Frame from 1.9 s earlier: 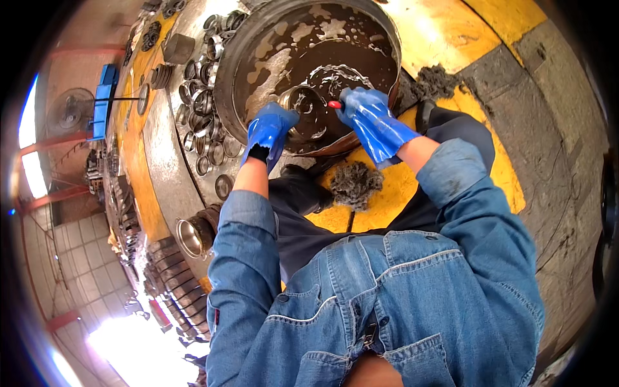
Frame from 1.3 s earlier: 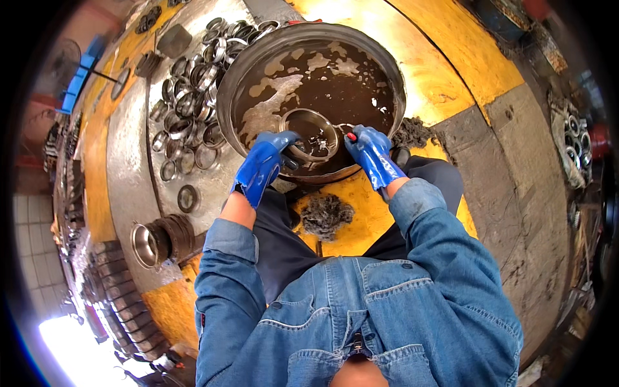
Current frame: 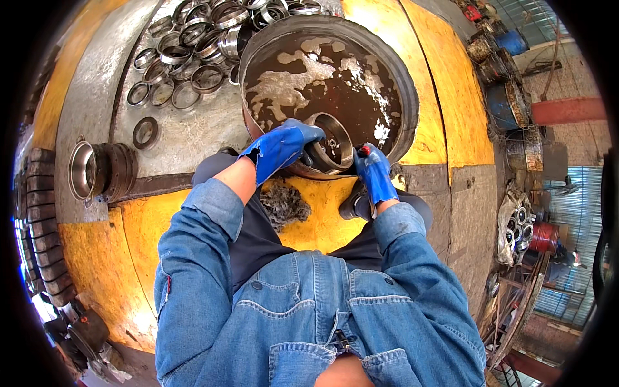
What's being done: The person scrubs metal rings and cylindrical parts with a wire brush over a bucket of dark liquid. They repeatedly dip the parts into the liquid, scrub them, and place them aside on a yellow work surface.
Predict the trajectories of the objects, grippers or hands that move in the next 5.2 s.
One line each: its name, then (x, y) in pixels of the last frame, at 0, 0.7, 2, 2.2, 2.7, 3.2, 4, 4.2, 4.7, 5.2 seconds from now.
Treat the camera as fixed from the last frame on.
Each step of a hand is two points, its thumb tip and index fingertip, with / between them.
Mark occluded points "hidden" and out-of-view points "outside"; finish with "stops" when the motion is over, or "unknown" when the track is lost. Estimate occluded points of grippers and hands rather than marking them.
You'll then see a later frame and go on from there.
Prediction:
wide shiny steel ring: (328, 143) (328, 144) (330, 143) (329, 142) (330, 143) (329, 143) (330, 142) (329, 144) (329, 145) (289, 0)
left hand: (316, 138)/(324, 139) (317, 136)/(323, 139) (319, 136)/(324, 140) (320, 136)/(324, 141) (320, 136)/(324, 140) (316, 139)/(325, 140) (317, 138)/(325, 141) (318, 137)/(324, 140) (317, 142)/(324, 145) (279, 31)/(279, 15)

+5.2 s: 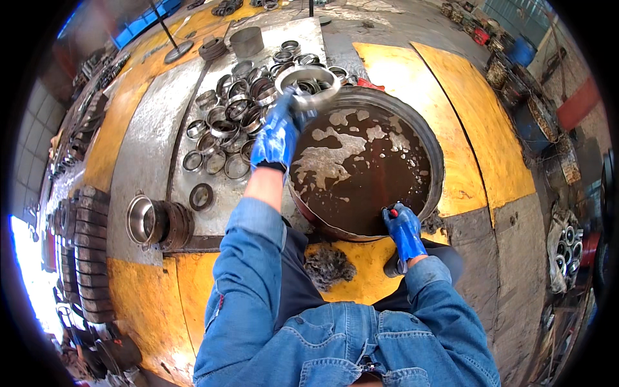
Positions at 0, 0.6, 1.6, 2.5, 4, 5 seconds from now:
black brush with red-tipped handle: (394, 213) (388, 211) (407, 186) (389, 191) stops
left hand: (305, 115)/(303, 100) (371, 201)/(369, 204) (348, 140)/(351, 120) (321, 146)/(323, 140) (352, 139)/(346, 140) (345, 149)/(344, 150)
right hand: (387, 212)/(395, 213) (384, 208)/(391, 209) (403, 182)/(405, 185) (386, 186)/(389, 189) stops

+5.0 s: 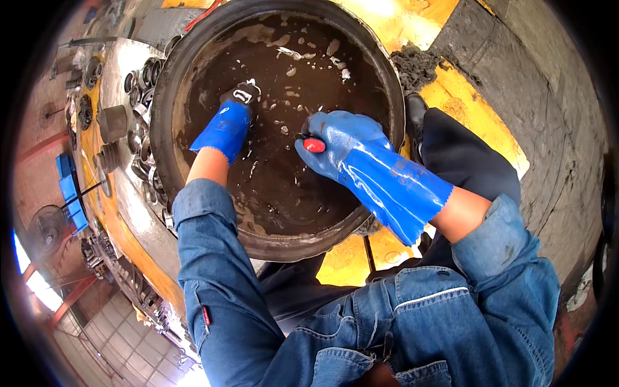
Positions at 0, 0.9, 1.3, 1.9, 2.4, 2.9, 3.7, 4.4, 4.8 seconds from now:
black brush with red-tipped handle: (311, 143) (304, 123) (303, 122) (312, 115) (286, 154) (324, 122) (267, 168) (296, 144) (304, 135)
grooved steel ring: hidden (263, 165) (257, 185) (284, 185) (285, 194) (286, 182) (280, 189) (282, 181) (295, 169)
left hand: (242, 115)/(244, 113) (266, 184)/(256, 168) (276, 203)/(262, 189) (290, 203)/(279, 188) (293, 204)/(277, 185) (294, 204)/(277, 190) (295, 205)/(277, 187) (293, 205)/(273, 188) (289, 180)/(272, 161)
right hand: (304, 147)/(317, 136) (305, 136)/(317, 130) (310, 140)/(319, 131) (297, 143)/(312, 129) (266, 181)/(275, 159) (314, 133)/(326, 116) (254, 198)/(258, 179) (277, 164)/(283, 151) (310, 141)/(315, 130)

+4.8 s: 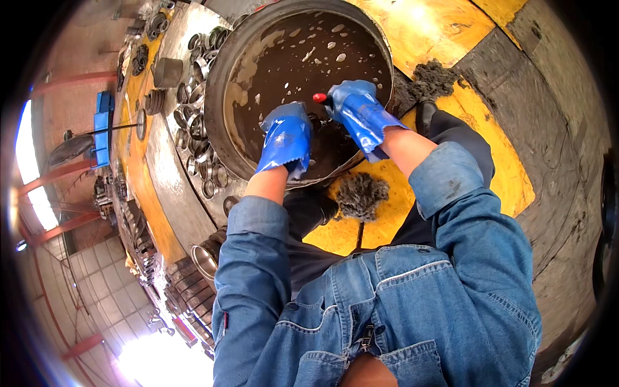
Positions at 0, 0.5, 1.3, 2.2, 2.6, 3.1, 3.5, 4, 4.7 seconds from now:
black brush with red-tipped handle: (326, 101) (281, 123) (321, 81) (313, 90) (329, 93) (275, 139) (307, 86) (315, 72) (292, 98)
grooved steel ring: (312, 124) (295, 154) (300, 132) (297, 133) (312, 122) (304, 128) (297, 133) (300, 131) (295, 139)
left hand: (305, 129)/(297, 114) (295, 143)/(288, 132) (298, 145)/(287, 136) (296, 145)/(288, 135) (306, 128)/(297, 109) (294, 144)/(287, 132) (299, 147)/(290, 137) (300, 148)/(290, 139) (299, 148)/(286, 135)
right hand: (329, 105)/(336, 101) (269, 133)/(277, 121) (301, 93)/(312, 94) (300, 97)/(311, 97) (330, 100)/(337, 97) (266, 137)/(273, 128) (289, 101)/(297, 97) (291, 94)/(302, 91) (285, 109)/(296, 105)

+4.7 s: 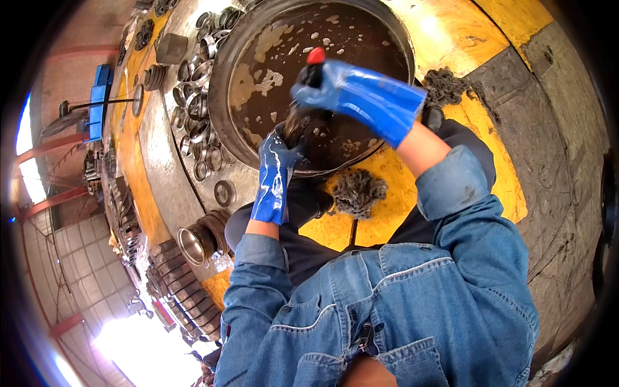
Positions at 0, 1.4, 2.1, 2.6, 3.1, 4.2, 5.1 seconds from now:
black brush with red-tipped handle: (308, 85) hidden hidden hidden hidden (382, 63) (382, 63)
grooved steel ring: (302, 128) (300, 125) (276, 126) (267, 123) (281, 131) (307, 119) (310, 116)
thin metal scraper: hidden (440, 244) (440, 244) (438, 242) (462, 241) (315, 121) (300, 150)
left hand: (306, 137)/(293, 122) (283, 136)/(286, 126) (265, 130)/(267, 128) (261, 133)/(260, 130) (273, 130)/(272, 132) (331, 124)/(325, 117) (331, 120)/(322, 112)
right hand: (299, 95)/(310, 93) (475, 214)/(478, 220) (426, 259)/(426, 264) (403, 259)/(405, 264) (442, 243)/(436, 247) (331, 122)/(334, 117) (316, 151)/(322, 137)

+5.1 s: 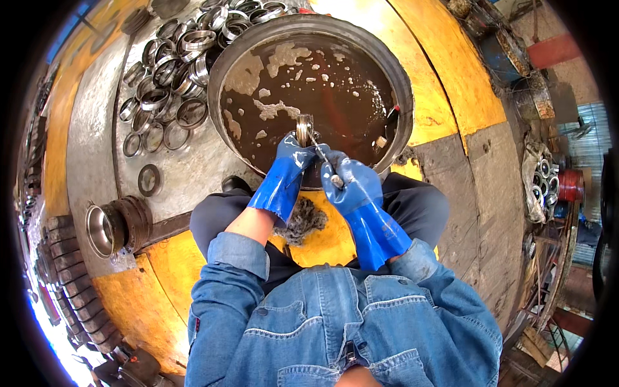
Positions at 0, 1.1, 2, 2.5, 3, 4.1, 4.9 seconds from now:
thin metal scraper: (324, 160) (327, 140) (336, 172) (321, 179) (330, 130) (328, 167) (338, 110)
left hand: (325, 145)/(316, 134) (322, 146)/(312, 137) (301, 120)/(312, 123) (299, 116)/(312, 122) (301, 118)/(309, 118) (316, 149)/(316, 140) (319, 151)/(315, 139)
right hand: (326, 166)/(329, 156) (323, 142)/(332, 148) (339, 179)/(340, 169) (322, 182)/(328, 178) (326, 140)/(331, 140) (328, 174)/(327, 162) (311, 110)/(330, 124)

